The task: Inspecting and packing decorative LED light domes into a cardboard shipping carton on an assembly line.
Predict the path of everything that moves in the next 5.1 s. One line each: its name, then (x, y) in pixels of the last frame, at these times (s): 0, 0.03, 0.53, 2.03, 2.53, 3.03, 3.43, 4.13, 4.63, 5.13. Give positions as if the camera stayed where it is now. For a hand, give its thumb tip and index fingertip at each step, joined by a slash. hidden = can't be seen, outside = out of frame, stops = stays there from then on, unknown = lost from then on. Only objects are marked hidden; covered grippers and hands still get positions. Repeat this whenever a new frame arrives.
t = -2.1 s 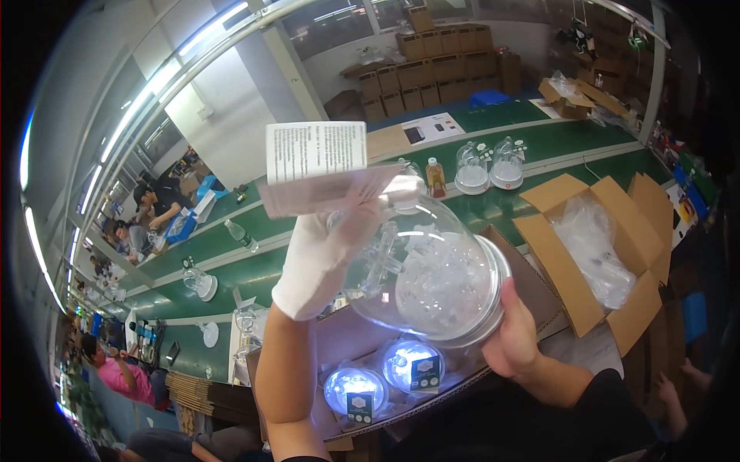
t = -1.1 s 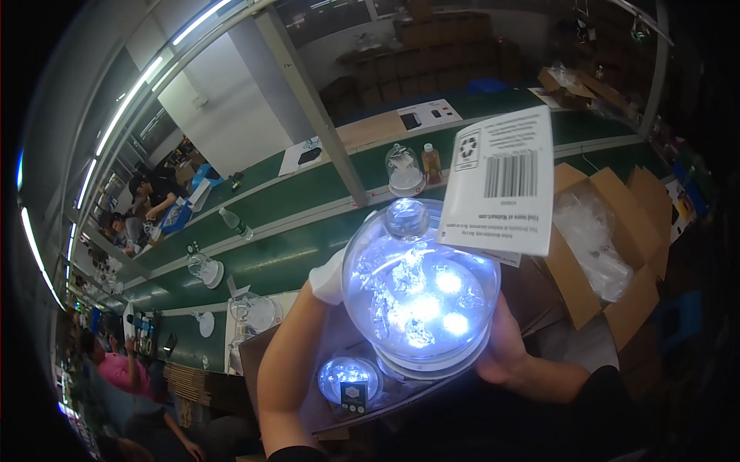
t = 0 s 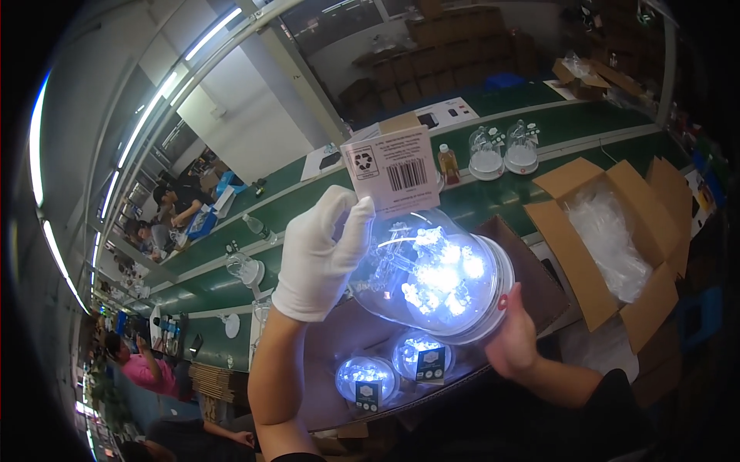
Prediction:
clear LED dome with green tag: (428, 275) (426, 277) (457, 278) (435, 298) (443, 299) (465, 302) (471, 326) (481, 333) (488, 320) (476, 337)
left hand: (369, 206)/(364, 215) (369, 208)/(363, 218) (439, 226)/(425, 226) (402, 283)/(390, 284) (420, 299)/(414, 290) (457, 318)/(456, 312) (471, 346)/(474, 341) (492, 359)/(494, 353) (481, 325)/(487, 320) (482, 320)/(489, 307)
right hand: (521, 280)/(487, 266) (525, 276)/(488, 262) (478, 213)/(461, 151) (509, 331)/(505, 324) (538, 355)/(533, 347) (547, 337)/(540, 329) (506, 317)/(503, 309) (507, 299)/(501, 294) (509, 297)/(506, 289) (501, 293)/(499, 287)

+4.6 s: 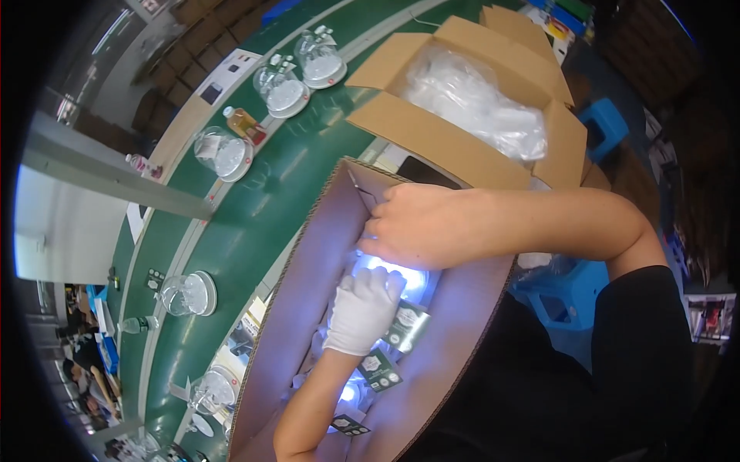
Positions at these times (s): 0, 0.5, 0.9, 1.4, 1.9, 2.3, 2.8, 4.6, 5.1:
clear LED dome with green tag: (391, 277) (392, 298) (392, 286) (391, 272) (391, 272) (391, 272) (391, 272) (394, 264) hidden
printed cardboard shipping carton: (364, 323) (364, 323) (364, 323) (364, 323) (364, 323) (364, 323) (364, 323) (345, 321) (324, 295)
clear LED dome with green tag: (188, 293) (188, 293) (188, 293) (188, 293) (219, 246) (224, 237) (231, 229) hidden hidden
left hand: (387, 288)/(391, 278) (385, 274)/(382, 256) (396, 281)/(396, 263) (273, 308)/(282, 287) (202, 244)/(193, 234) (204, 222)/(196, 224) (212, 226)/(210, 225) outside (327, 420)/(319, 402)
right hand: (398, 248)/(388, 240) (386, 253)/(378, 246) (374, 267)/(367, 257) (430, 297)/(405, 279) (441, 304)/(406, 283) (434, 302)/(398, 281) (436, 299)/(395, 275) (409, 432)/(394, 411) outside/(310, 445)

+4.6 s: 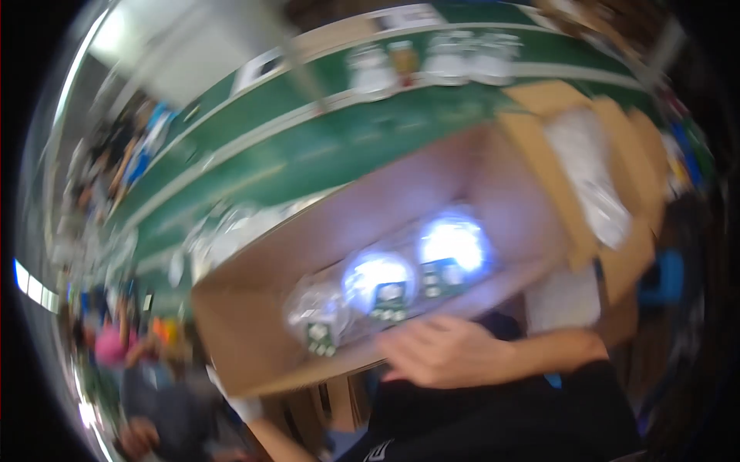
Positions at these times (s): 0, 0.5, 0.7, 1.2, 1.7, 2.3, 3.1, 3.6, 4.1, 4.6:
printed cardboard shipping carton: (387, 260) (383, 226) (416, 226) (680, 370) (693, 311) (638, 343) (620, 308) (630, 304) hidden hidden
left hand: (225, 374)/(223, 349) (295, 338)/(298, 320) (301, 317)/(306, 294) (324, 367)/(320, 310) (360, 250)/(388, 225) (329, 220)/(337, 222) (339, 211)/(342, 224) (356, 266)/(371, 260) (447, 330)/(491, 282) (316, 360)/(345, 286)
right hand: (388, 377)/(392, 348) (285, 364)/(301, 330) (240, 393)/(268, 362) unknown

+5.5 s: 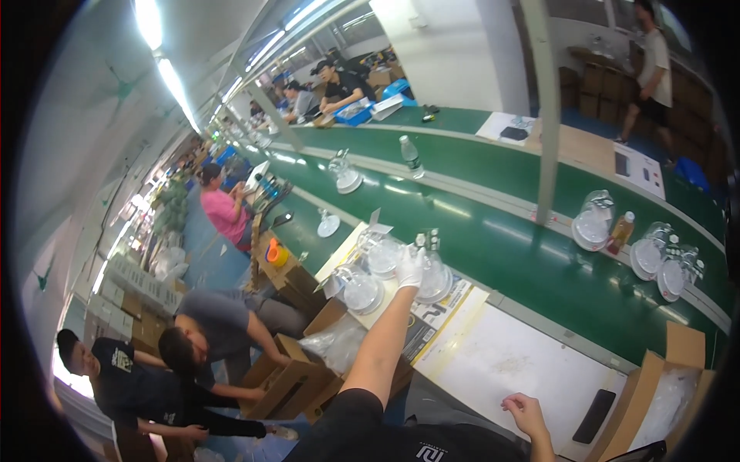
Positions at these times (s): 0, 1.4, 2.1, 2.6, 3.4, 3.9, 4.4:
clear LED dome with green tag: (428, 275) (465, 304) (465, 301) (466, 302) (455, 312) (503, 380) (516, 389)
left hand: (428, 249)/(418, 246) (465, 279)/(463, 268) (457, 273)/(458, 265) (454, 275)/(456, 267) (474, 280)/(460, 285) (526, 360)/(510, 359) (532, 400)/(542, 376)
right hand: (510, 401)/(509, 403) (523, 414)/(527, 410) (519, 397)/(531, 387) (517, 396)/(529, 388) (501, 421)/(502, 419) (526, 435)/(525, 428) (507, 427)/(538, 415)

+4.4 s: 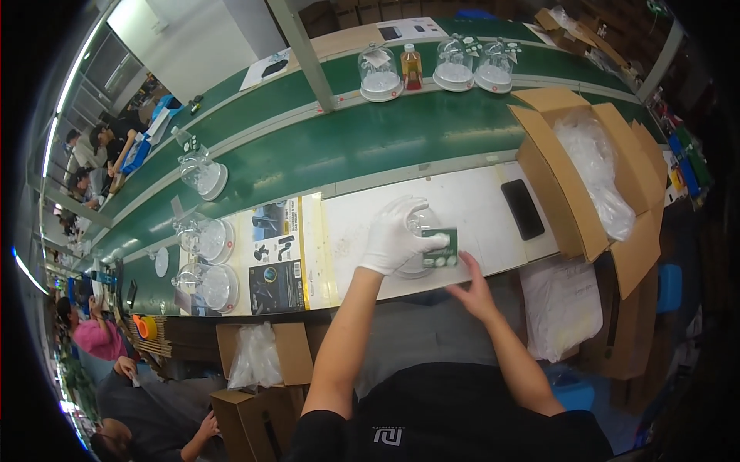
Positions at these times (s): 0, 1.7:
clear LED dome with green tag: (414, 243) (396, 248)
left hand: (438, 233)/(423, 207) (412, 207)/(418, 226)
right hand: (449, 285)/(465, 252) (416, 280)/(433, 235)

